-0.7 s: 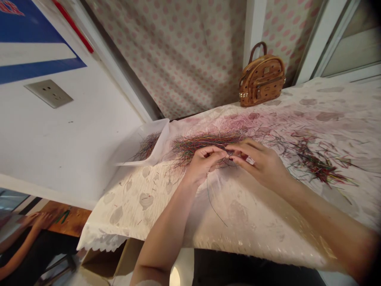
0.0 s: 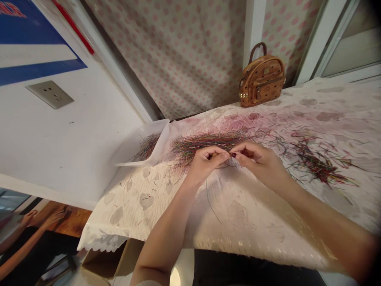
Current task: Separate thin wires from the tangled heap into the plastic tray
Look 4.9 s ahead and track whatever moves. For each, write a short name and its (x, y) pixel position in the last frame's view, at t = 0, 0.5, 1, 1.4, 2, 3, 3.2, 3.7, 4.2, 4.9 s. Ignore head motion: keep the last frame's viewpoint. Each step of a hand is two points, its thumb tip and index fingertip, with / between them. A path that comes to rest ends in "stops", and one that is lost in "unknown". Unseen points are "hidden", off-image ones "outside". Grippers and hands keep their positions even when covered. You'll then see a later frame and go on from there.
thin dark wire: (207, 185) (203, 187) (202, 187) (202, 173) (160, 160) (153, 143) hidden hidden hidden hidden
left hand: (231, 153)/(229, 158) (232, 155)/(232, 159) (233, 156)/(232, 160) (227, 151)/(231, 158) (157, 154)/(163, 155) (155, 139)/(156, 144) unknown
right hand: (234, 154)/(232, 157) (236, 152)/(239, 159) (234, 154)/(237, 159) (242, 146)/(247, 152) (240, 145)/(234, 148) (238, 149)/(237, 156) (238, 150)/(238, 159) (238, 150)/(240, 159) (242, 146)/(240, 152) (239, 148)/(240, 156)

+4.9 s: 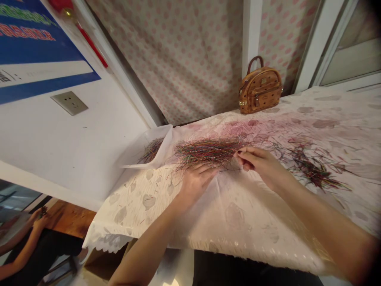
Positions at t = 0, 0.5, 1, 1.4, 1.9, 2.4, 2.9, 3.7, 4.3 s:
thin dark wire: hidden (230, 184) (207, 170) (205, 170) (193, 173) (191, 176) (188, 181) (220, 167) (222, 167)
left hand: (216, 175)/(222, 171) (237, 202)/(243, 196) (188, 175)/(196, 181) (179, 173)/(185, 178) (166, 175)/(169, 182) (172, 174)/(173, 169) (222, 172)/(225, 174) (218, 150)/(222, 153) (221, 152)/(223, 157)
right hand: (235, 152)/(236, 159) (227, 159)/(228, 171) (238, 148)/(232, 156) (235, 152)/(231, 161) (228, 161)/(229, 173) (221, 174)/(221, 182) (222, 168)/(230, 179) (236, 160)/(231, 163) (238, 154)/(231, 152)

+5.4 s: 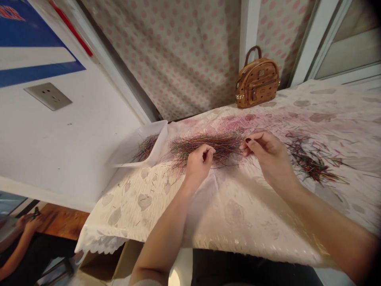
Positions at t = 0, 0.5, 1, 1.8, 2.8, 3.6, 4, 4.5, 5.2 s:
left hand: (212, 151)/(215, 154) (213, 149)/(217, 152) (225, 156)/(225, 163) (231, 160)/(232, 165) (225, 158)/(223, 163) (225, 159)/(225, 164) (224, 157)/(222, 163) (222, 157)/(218, 163) (223, 156)/(217, 163)
right hand: (246, 140)/(247, 143) (235, 148)/(236, 150) (234, 155)/(229, 155) (231, 153)/(233, 157) (231, 157)/(230, 159) (230, 155)/(228, 152) (230, 159)/(224, 160) (230, 162)/(224, 160) (229, 161)/(227, 164)

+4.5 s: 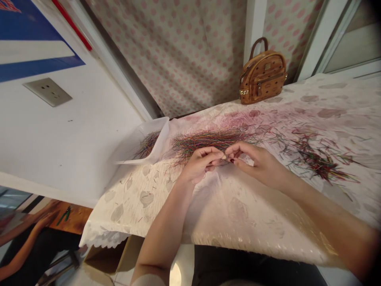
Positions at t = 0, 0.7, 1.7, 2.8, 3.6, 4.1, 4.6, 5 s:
thin dark wire: (226, 162) (226, 161) (226, 161) (226, 161) (187, 157) (133, 117) hidden hidden
left hand: (226, 154)/(221, 160) (226, 153)/(220, 160) (228, 155)/(222, 160) (227, 152)/(225, 159) (181, 153)/(183, 158) (127, 129)/(129, 130) (162, 130)/(165, 131) (214, 155)/(213, 158)
right hand: (234, 160)/(227, 157) (233, 158)/(231, 161) (232, 158)/(225, 157) (233, 151)/(230, 152) (247, 140)/(245, 140) (241, 144)/(239, 150) (245, 143)/(242, 146) (242, 146)/(240, 146)

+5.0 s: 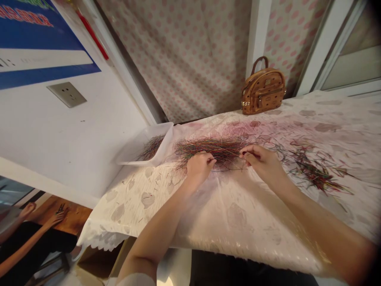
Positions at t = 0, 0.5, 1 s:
thin red wire: hidden (219, 163) (203, 158)
left hand: (216, 161)/(215, 163) (214, 151)/(216, 156) (175, 142)/(178, 149)
right hand: (243, 154)/(241, 154) (228, 167)/(221, 161) (235, 163)/(230, 165)

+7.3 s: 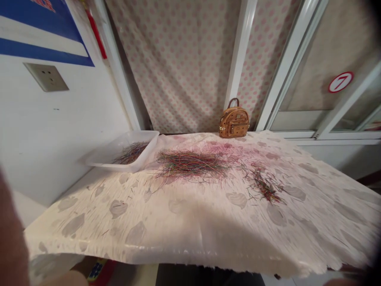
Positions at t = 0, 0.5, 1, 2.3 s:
thin red wire: hidden hidden (288, 165) (206, 175)

